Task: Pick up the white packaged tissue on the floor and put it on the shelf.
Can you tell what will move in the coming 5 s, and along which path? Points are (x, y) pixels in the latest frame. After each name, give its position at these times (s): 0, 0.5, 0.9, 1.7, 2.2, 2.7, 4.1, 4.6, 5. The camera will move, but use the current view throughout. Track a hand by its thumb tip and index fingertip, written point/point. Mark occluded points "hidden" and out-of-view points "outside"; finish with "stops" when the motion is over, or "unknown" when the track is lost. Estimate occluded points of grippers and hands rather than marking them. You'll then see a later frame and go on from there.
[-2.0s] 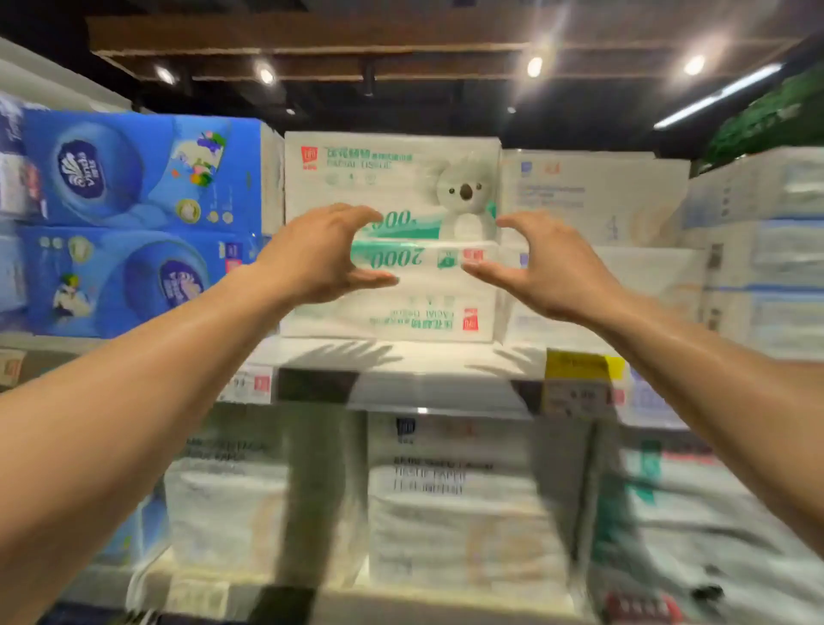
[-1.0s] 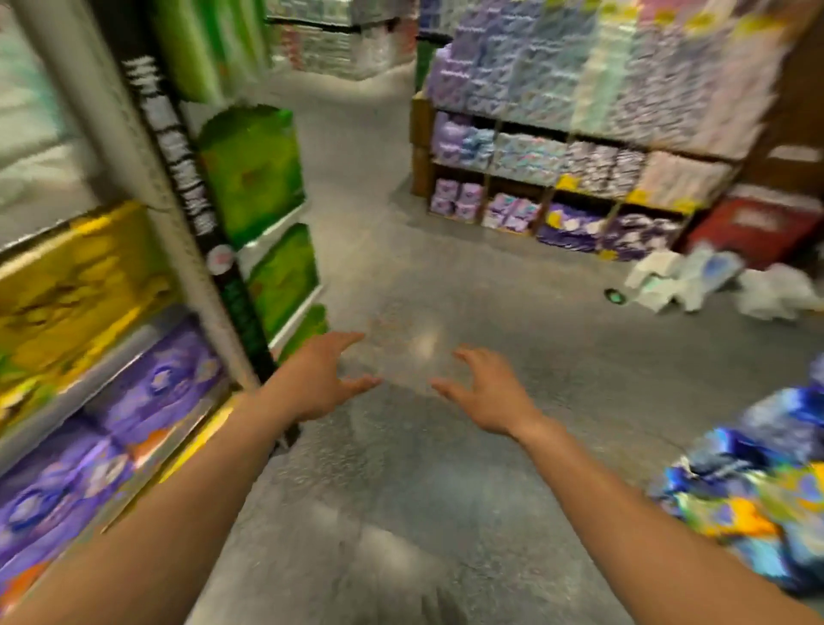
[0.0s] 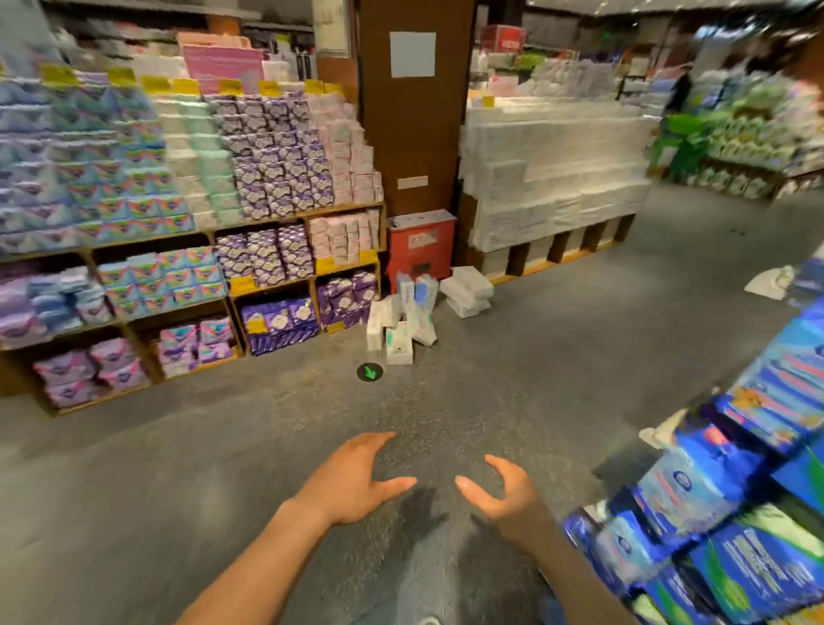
white and green koala tissue pack: (421, 325) (421, 325) (421, 325) (421, 325) (421, 325) (421, 325) (413, 277) (441, 241) (440, 242)
left hand: (418, 479)/(394, 428) (408, 280)/(392, 282) (412, 226)/(403, 222) (443, 198)/(426, 205) (433, 204)/(417, 209) (434, 245)/(419, 251) (418, 283)/(415, 286) (459, 240)/(456, 249) (465, 238)/(469, 247)
right hand: (453, 477)/(481, 455) (438, 289)/(456, 285) (442, 228)/(458, 232) (454, 188)/(452, 192) (445, 198)/(438, 197) (434, 237)/(421, 236) (411, 264)/(407, 263) (433, 223)/(418, 231) (429, 221)/(416, 229)

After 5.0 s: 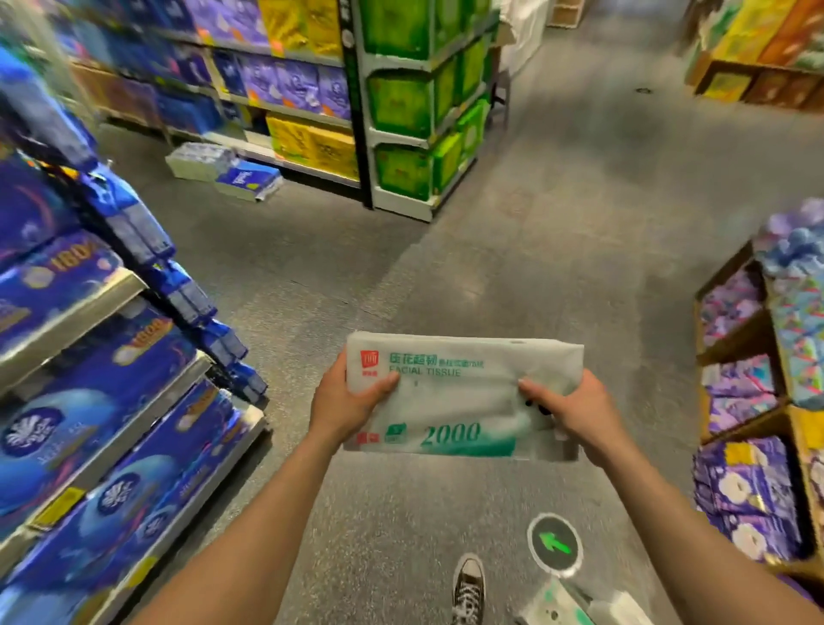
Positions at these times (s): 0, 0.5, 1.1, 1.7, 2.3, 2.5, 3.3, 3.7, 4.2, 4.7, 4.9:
white and green koala tissue pack: (463, 397) (399, 234) (333, 108) (254, 51) outside outside outside outside outside outside outside
left hand: (399, 377)/(379, 367) (349, 222)/(329, 219) (295, 96)/(282, 94) (221, 41)/(207, 48) outside outside outside outside outside outside outside
right hand: (516, 386)/(535, 382) (436, 211)/(444, 213) (359, 90)/(370, 96) (270, 30)/(277, 32) outside outside outside outside outside outside outside

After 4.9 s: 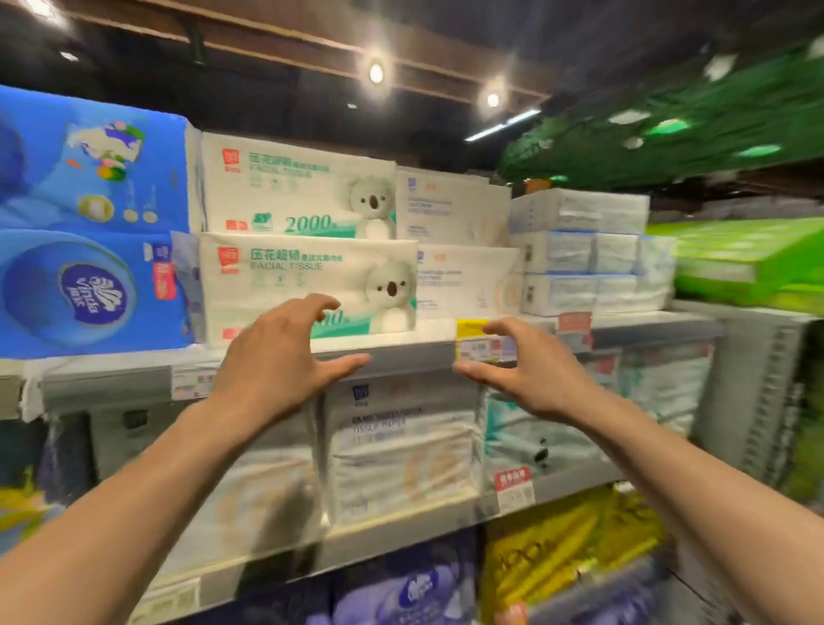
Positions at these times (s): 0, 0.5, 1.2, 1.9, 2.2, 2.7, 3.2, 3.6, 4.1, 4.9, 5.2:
left hand: (372, 360)/(337, 307) outside unknown
right hand: (451, 367)/(479, 332) outside unknown

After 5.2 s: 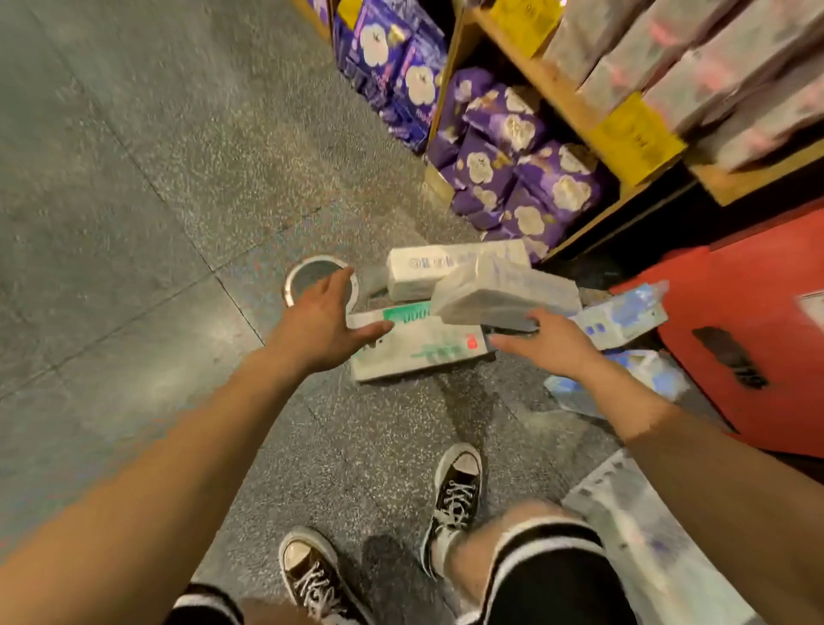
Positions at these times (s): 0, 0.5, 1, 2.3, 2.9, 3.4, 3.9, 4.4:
left hand: (394, 323)/(349, 269) (379, 341)/(342, 324) (371, 333)/(362, 337) unknown
right hand: (485, 336)/(526, 311) (450, 349)/(464, 345) (443, 338)/(457, 339) unknown

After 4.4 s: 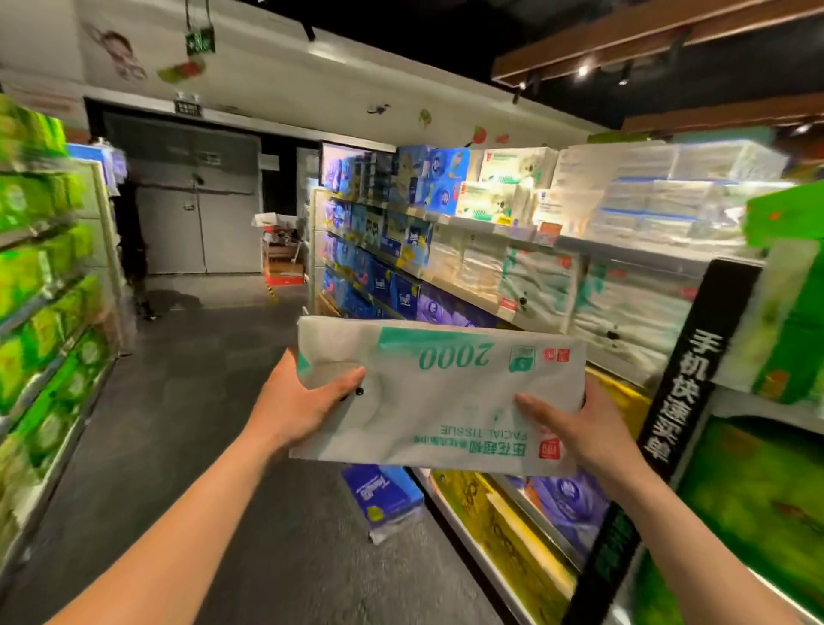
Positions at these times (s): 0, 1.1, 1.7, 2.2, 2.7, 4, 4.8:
white and green koala tissue pack: (439, 396) (457, 198) (488, 154) (499, 166) (490, 165) hidden hidden
left hand: (365, 372)/(330, 349) (430, 189)/(423, 190) (467, 152)/(465, 150) (478, 162)/(476, 156) (472, 166)/(465, 148) (419, 330)/(472, 344) outside
right hand: (517, 400)/(532, 376) (484, 196)/(501, 191) (495, 153)/(521, 148) (509, 164)/(532, 157) (508, 174)/(530, 164) (422, 353)/(446, 372) outside

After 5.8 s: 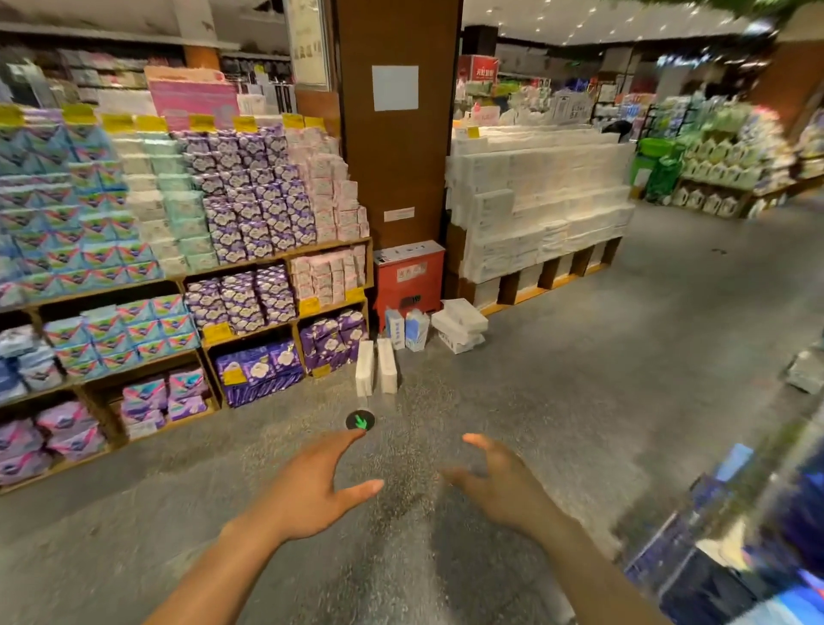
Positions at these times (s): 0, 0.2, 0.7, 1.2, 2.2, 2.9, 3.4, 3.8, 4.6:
white toilet paper pack with orange logo: (465, 316) (465, 316) (465, 316) (465, 316) (465, 316) (467, 317) (467, 318) (468, 270) (478, 199)
left hand: (382, 483)/(366, 424) (376, 387)/(368, 357) (415, 289)/(412, 275) (460, 234)/(450, 238) (476, 228)/(464, 232) (464, 303)/(451, 301) (463, 303)/(455, 305) (457, 245)/(440, 245) (472, 180)/(460, 180)
right hand: (438, 465)/(460, 431) (419, 386)/(438, 368) (441, 285)/(459, 294) (494, 236)/(503, 239) (493, 227)/(496, 231) (471, 301)/(475, 304) (469, 302)/(469, 305) (471, 254)/(469, 256) (493, 174)/(479, 178)

